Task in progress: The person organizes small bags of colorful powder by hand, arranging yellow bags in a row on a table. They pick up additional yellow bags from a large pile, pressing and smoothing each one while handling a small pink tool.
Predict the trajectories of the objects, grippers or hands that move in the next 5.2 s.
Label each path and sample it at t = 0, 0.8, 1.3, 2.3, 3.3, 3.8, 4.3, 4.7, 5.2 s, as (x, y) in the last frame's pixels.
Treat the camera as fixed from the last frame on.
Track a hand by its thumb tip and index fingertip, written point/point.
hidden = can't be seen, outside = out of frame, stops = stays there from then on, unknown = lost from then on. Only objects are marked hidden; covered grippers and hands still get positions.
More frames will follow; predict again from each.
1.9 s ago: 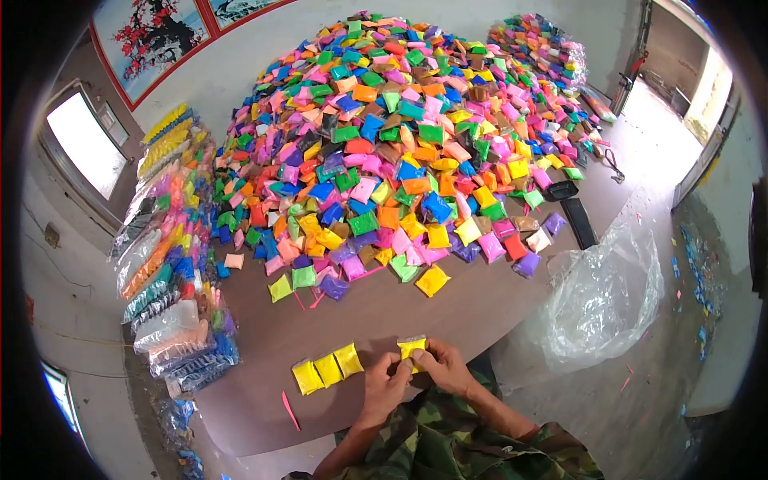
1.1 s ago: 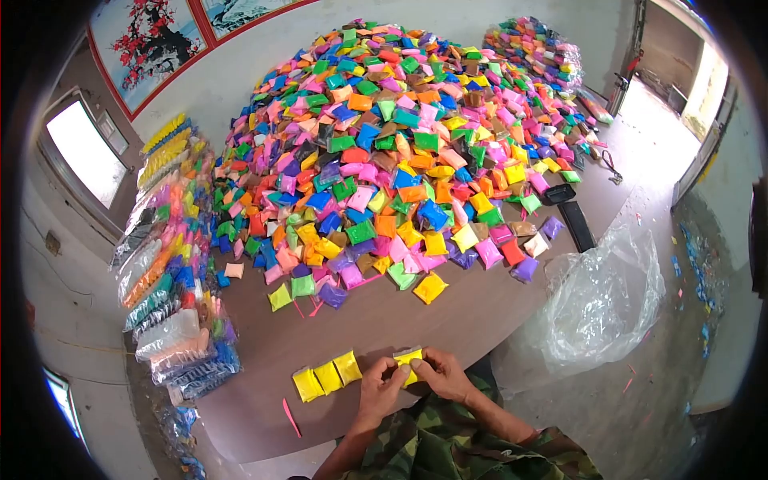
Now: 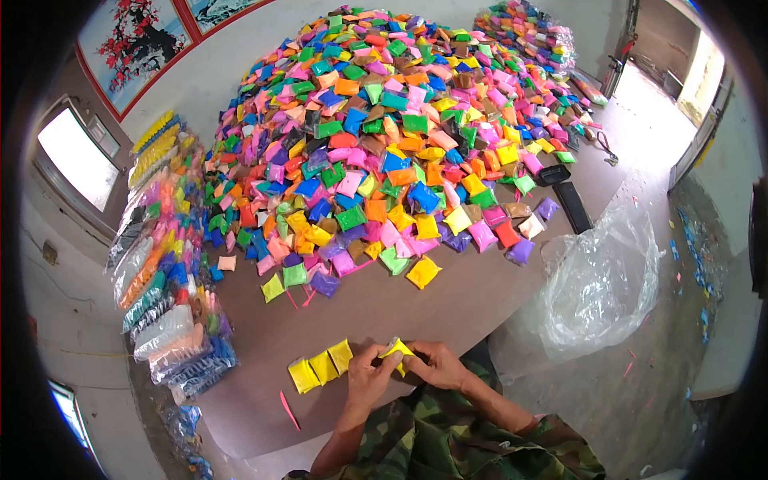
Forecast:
small yellow bag: (397, 354) (401, 357) (401, 360) (399, 356) (397, 356) (401, 362) stops
left hand: (398, 355)/(393, 351) (393, 352)/(390, 348) (391, 348)/(393, 348) (394, 355)/(391, 349) (393, 361)/(391, 357) (391, 359)/(387, 354) (388, 362)/(389, 358) (383, 363)/(387, 366) (378, 370)/(380, 368)
right hand: (404, 360)/(402, 358) (405, 362)/(401, 357) (406, 362)/(402, 359) (403, 359)/(400, 356) (402, 362)/(400, 357) (403, 367)/(396, 357) stops

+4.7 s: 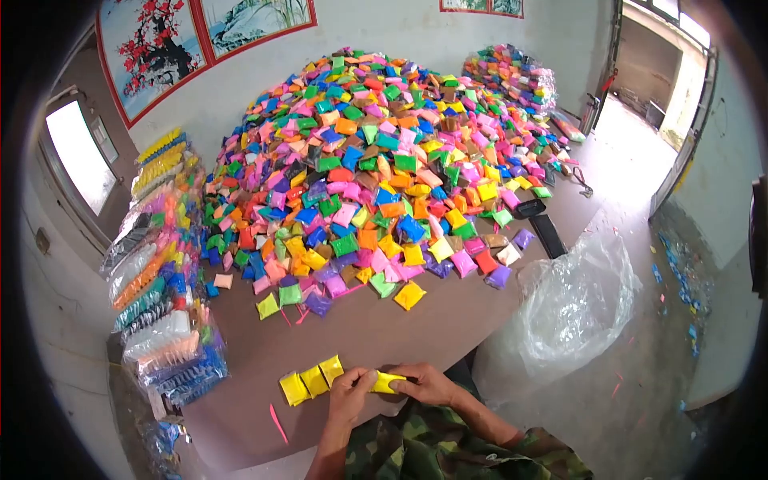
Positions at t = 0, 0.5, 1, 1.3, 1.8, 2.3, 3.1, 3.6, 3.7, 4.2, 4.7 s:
small yellow bag: (386, 383) (388, 378) (386, 380) (388, 377) (382, 373) (387, 377) (392, 359) (386, 366) stops
pink plastic tool: (277, 422) (277, 422) (277, 422) (277, 422) (277, 422) (277, 422) (277, 422) (272, 414) (268, 411) (363, 376) (372, 368)
left hand: (373, 373)/(376, 377) (368, 381)/(369, 380) (375, 388)/(372, 382) (378, 381)/(375, 375) (376, 374)/(371, 375) (373, 374)/(369, 371) (350, 391)/(339, 382) (272, 416)/(270, 414) (267, 417)/(265, 414) (361, 384)/(358, 377) (371, 372)/(368, 368)
right hand: (393, 385)/(385, 377) (391, 379)/(386, 371) (389, 387)/(384, 376) (392, 384)/(387, 373) (387, 381)/(382, 369) (393, 380)/(386, 371) (398, 366)/(396, 352) (393, 385)/(385, 370) stops

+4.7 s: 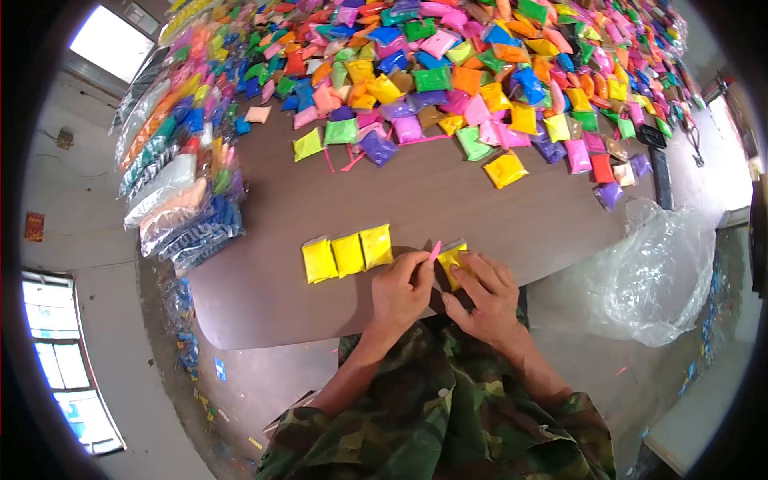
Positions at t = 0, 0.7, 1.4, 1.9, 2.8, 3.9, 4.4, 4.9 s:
pink plastic tool: (432, 258) (434, 259) (448, 265) (454, 258) (447, 252) (439, 268) stops
left hand: (428, 262)/(425, 256) (429, 266)/(427, 258) (437, 271)/(434, 268) (446, 263)/(442, 261) (439, 256)/(435, 254) (434, 274)/(428, 275) stops

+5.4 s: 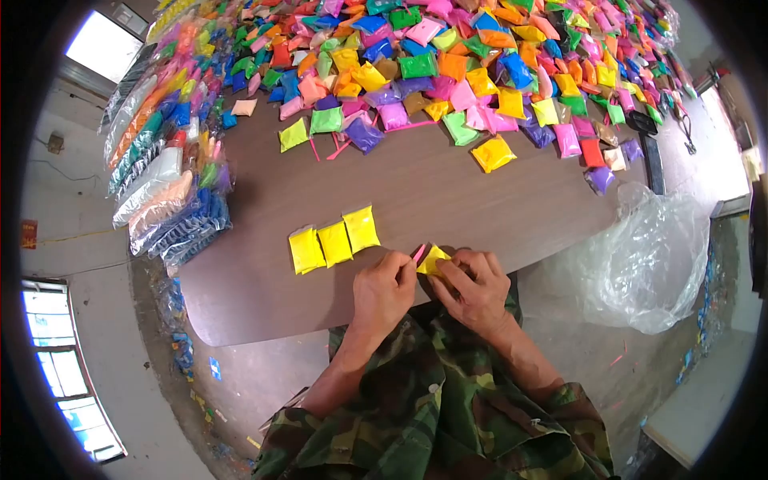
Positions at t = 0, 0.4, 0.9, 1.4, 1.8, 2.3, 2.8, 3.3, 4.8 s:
small yellow bag: (434, 262) (434, 264) (437, 264) (438, 263) (437, 266) (453, 252) (453, 251) (452, 252) (471, 252)
pink plastic tool: (416, 257) (408, 264) (425, 262) (428, 253) (425, 253) (420, 258) (417, 255) (418, 257) (464, 256)
left hand: (411, 265)/(408, 264) (403, 272)/(398, 272) (418, 270)/(413, 271) (423, 257)/(416, 262) (416, 258)/(412, 257) (414, 265)/(409, 263) (411, 261)/(407, 261) (414, 262)/(408, 261) (457, 262)/(452, 261)
right hand: (438, 279)/(443, 265) (441, 282)/(444, 267) (442, 284)/(441, 269) (442, 281)/(443, 268) (439, 286)/(443, 268) (455, 275)/(461, 252) (456, 279)/(453, 255) (470, 280)/(458, 256) (483, 252)/(486, 248)

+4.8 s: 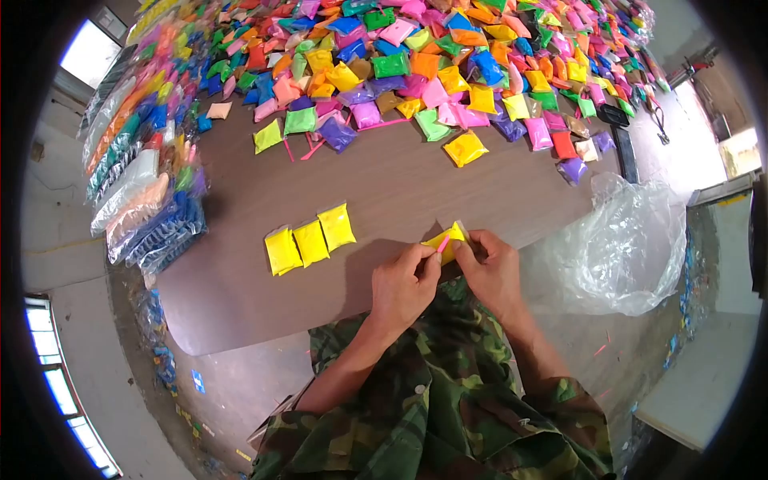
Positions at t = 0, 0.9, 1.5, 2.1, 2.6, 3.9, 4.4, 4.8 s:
small yellow bag: (448, 245) (451, 253) (448, 257) (452, 262) (453, 261) (412, 279) (406, 282) (406, 288)
pink plastic tool: (440, 248) (432, 242) (434, 259) (418, 257) (432, 266) (403, 261) stops
left hand: (433, 255)/(429, 254) (427, 251)/(420, 257) (426, 264)/(419, 268) (416, 266)/(410, 271) (427, 272)/(419, 275) (404, 287)/(400, 274) (398, 297)/(392, 288) (399, 305)/(396, 287)
right hand: (459, 244)/(462, 240) (460, 254)/(461, 248) (462, 256)/(462, 260) (466, 265)/(464, 273) (464, 268)/(462, 276) (423, 287)/(415, 269) (413, 290)/(407, 277) (411, 290)/(406, 284)

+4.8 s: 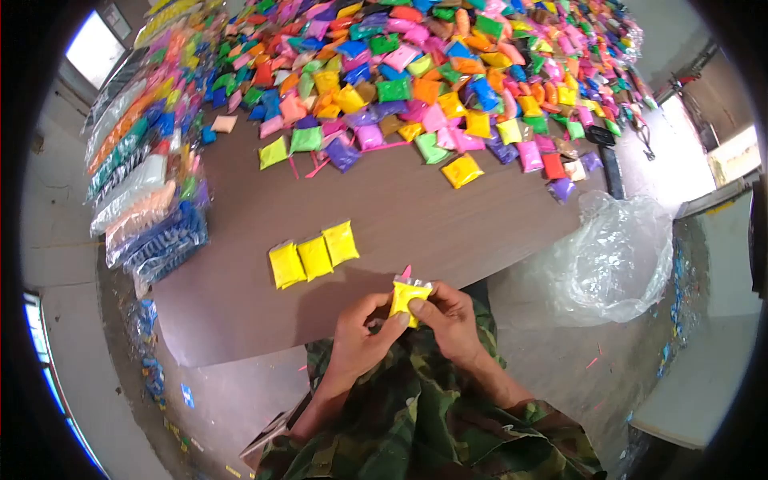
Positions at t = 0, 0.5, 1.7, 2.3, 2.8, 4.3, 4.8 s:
small yellow bag: (409, 300) (404, 311) (373, 297) (326, 263) (312, 257) stops
left hand: (403, 315)/(400, 299) (397, 321)/(389, 315) (359, 312)/(354, 307) (299, 303)/(286, 293) (284, 284)/(270, 269) (286, 284)/(278, 269) (268, 282)/(261, 271)
right hand: (414, 302)/(409, 296) (408, 315)/(401, 309) (370, 305)/(366, 284) (321, 265)/(329, 229) (309, 259)/(308, 230) (340, 245)/(339, 235) (471, 256)/(472, 247)

